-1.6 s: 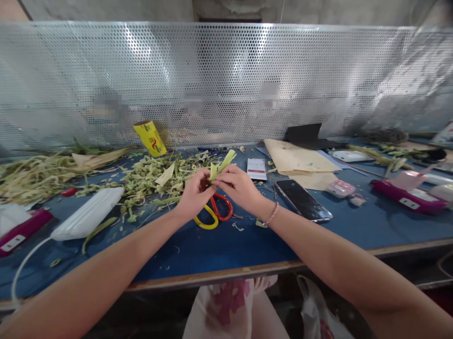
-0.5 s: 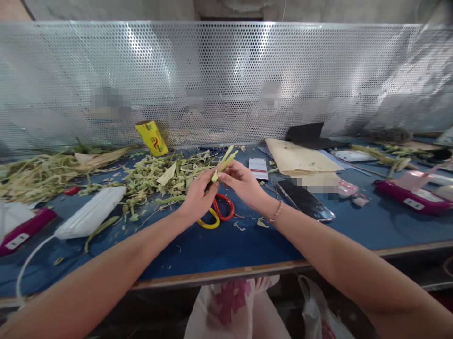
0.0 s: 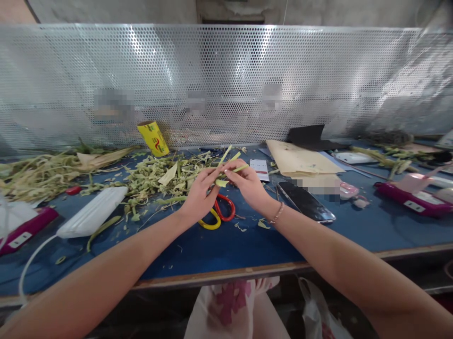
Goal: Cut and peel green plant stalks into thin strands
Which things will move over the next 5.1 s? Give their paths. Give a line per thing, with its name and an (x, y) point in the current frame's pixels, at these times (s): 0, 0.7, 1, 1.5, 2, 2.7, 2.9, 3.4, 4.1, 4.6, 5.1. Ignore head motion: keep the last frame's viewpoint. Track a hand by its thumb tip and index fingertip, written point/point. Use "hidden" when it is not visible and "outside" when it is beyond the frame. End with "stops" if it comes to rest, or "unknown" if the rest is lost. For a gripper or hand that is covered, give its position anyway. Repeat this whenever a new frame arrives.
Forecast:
left hand: (217, 183)/(226, 167) (210, 176)/(216, 163) (205, 177)/(213, 166) (212, 182)/(218, 169) (210, 182)/(216, 178) (206, 185)/(211, 183) (206, 187)/(210, 186) (210, 186)/(215, 185) (219, 190)/(220, 190) (215, 191)/(220, 182) (219, 182)/(217, 181)
right hand: (225, 170)/(225, 172) (224, 172)/(220, 165) (223, 172)/(222, 169) (219, 178)/(221, 174) (223, 179)/(221, 181) (231, 172)/(230, 173) (234, 168)/(233, 172) (236, 161)/(234, 166) (225, 168)/(233, 174) (228, 163)/(228, 170) (227, 169)/(229, 174)

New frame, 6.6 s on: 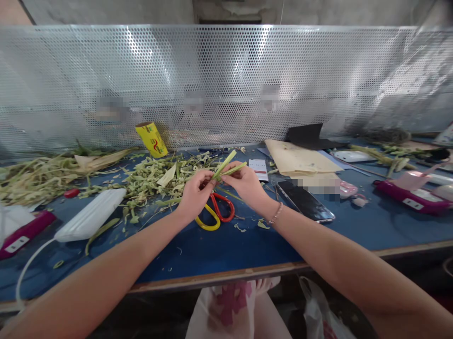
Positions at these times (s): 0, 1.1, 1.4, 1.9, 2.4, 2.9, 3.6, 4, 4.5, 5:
left hand: (216, 181)/(216, 180) (210, 175)/(210, 182) (205, 173)/(207, 180) (213, 180)/(213, 182) (207, 172)/(205, 176) (209, 183)/(213, 179) (211, 175)/(212, 183) (209, 177)/(209, 182) (210, 183)/(211, 188) (207, 179)/(206, 185)
right hand: (221, 178)/(224, 174) (223, 168)/(227, 171) (224, 167)/(228, 169) (223, 168)/(225, 171) (220, 175)/(221, 178) (216, 179)/(216, 181) (224, 177)/(229, 172) (216, 185)/(219, 174) (222, 178)/(227, 180) (219, 184)/(221, 179)

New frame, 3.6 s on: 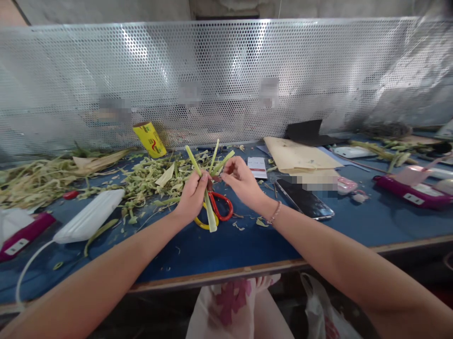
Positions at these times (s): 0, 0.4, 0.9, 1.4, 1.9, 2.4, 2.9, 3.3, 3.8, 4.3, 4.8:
woven green leaf strips: (210, 178) (207, 178) (210, 180) (207, 181) (204, 179) (208, 181) (215, 176) (213, 177) (218, 175) (220, 175) (220, 180)
left hand: (208, 174)/(209, 182) (205, 176)/(206, 182) (207, 182)/(208, 187) (203, 179)/(203, 185) (200, 172)/(203, 177) (206, 172)/(210, 178) (208, 174)/(216, 175) (217, 180)/(219, 177) (218, 191)/(217, 183) (218, 179)/(217, 182) (220, 183)/(219, 182)
right hand: (221, 176)/(226, 170) (213, 184)/(216, 173) (219, 177)/(224, 179) (215, 183)/(217, 178) (214, 185)/(215, 187) (217, 173)/(222, 171) (219, 168)/(225, 158) (215, 177)/(212, 160) (213, 183)/(215, 163) (215, 175)/(226, 167) (218, 178)/(217, 179)

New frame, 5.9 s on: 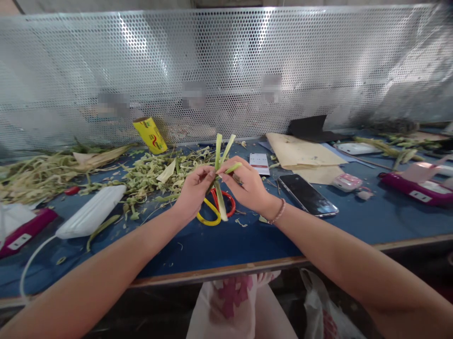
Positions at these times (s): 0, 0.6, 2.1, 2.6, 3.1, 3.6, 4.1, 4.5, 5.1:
left hand: (220, 172)/(217, 176) (217, 170)/(212, 174) (216, 171)/(216, 177) (212, 169)/(215, 171) (207, 169)/(208, 173) (206, 176)/(212, 179) (213, 176)/(206, 173) (211, 176)/(211, 174) (205, 172)/(201, 179)
right hand: (223, 175)/(219, 178) (226, 189)/(214, 184) (225, 168)/(225, 153) (222, 167)/(217, 171) (224, 166)/(225, 168) (225, 173)/(220, 167) (216, 177)/(214, 178) stops

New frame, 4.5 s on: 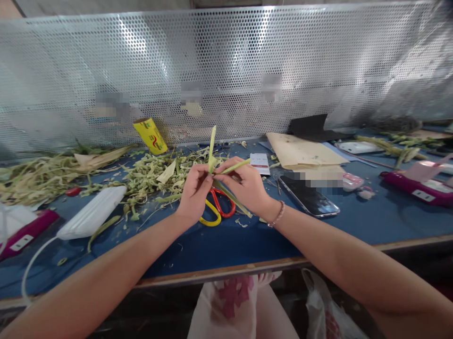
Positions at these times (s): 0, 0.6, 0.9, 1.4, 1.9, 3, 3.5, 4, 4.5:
left hand: (211, 176)/(211, 174) (205, 173)/(201, 180) (205, 169)/(204, 173) (206, 176)/(201, 172) (211, 175)/(212, 173) (218, 173)/(218, 180) (210, 168)/(210, 171) (208, 168)/(207, 170) (208, 165)/(204, 169)
right hand: (217, 176)/(215, 176) (217, 177)/(214, 176) (220, 173)/(218, 173) (221, 167)/(221, 166) (219, 172)/(218, 172) (218, 172)/(227, 161) (222, 167)/(226, 164) (224, 161)/(234, 163) (223, 166)/(232, 165)

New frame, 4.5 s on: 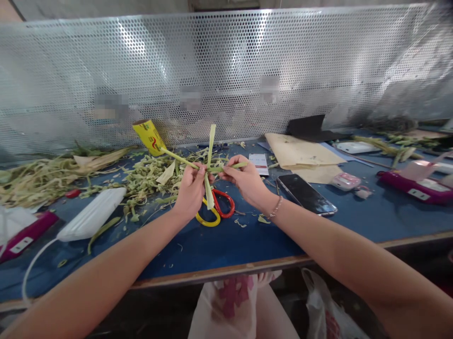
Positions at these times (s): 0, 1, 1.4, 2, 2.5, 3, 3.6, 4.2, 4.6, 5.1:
left hand: (207, 166)/(203, 170) (207, 168)/(202, 174) (213, 173)/(209, 180) (214, 175)/(217, 178) (212, 170)/(209, 177) (213, 174)/(212, 182) (213, 174)/(212, 180) (210, 172)/(206, 177) stops
right hand: (222, 166)/(231, 166) (216, 190)/(219, 183) (213, 178)/(211, 174) (219, 177)/(211, 154) (217, 173)/(216, 168) (216, 169)/(233, 180) (219, 170)/(219, 175) (221, 165)/(224, 166) stops

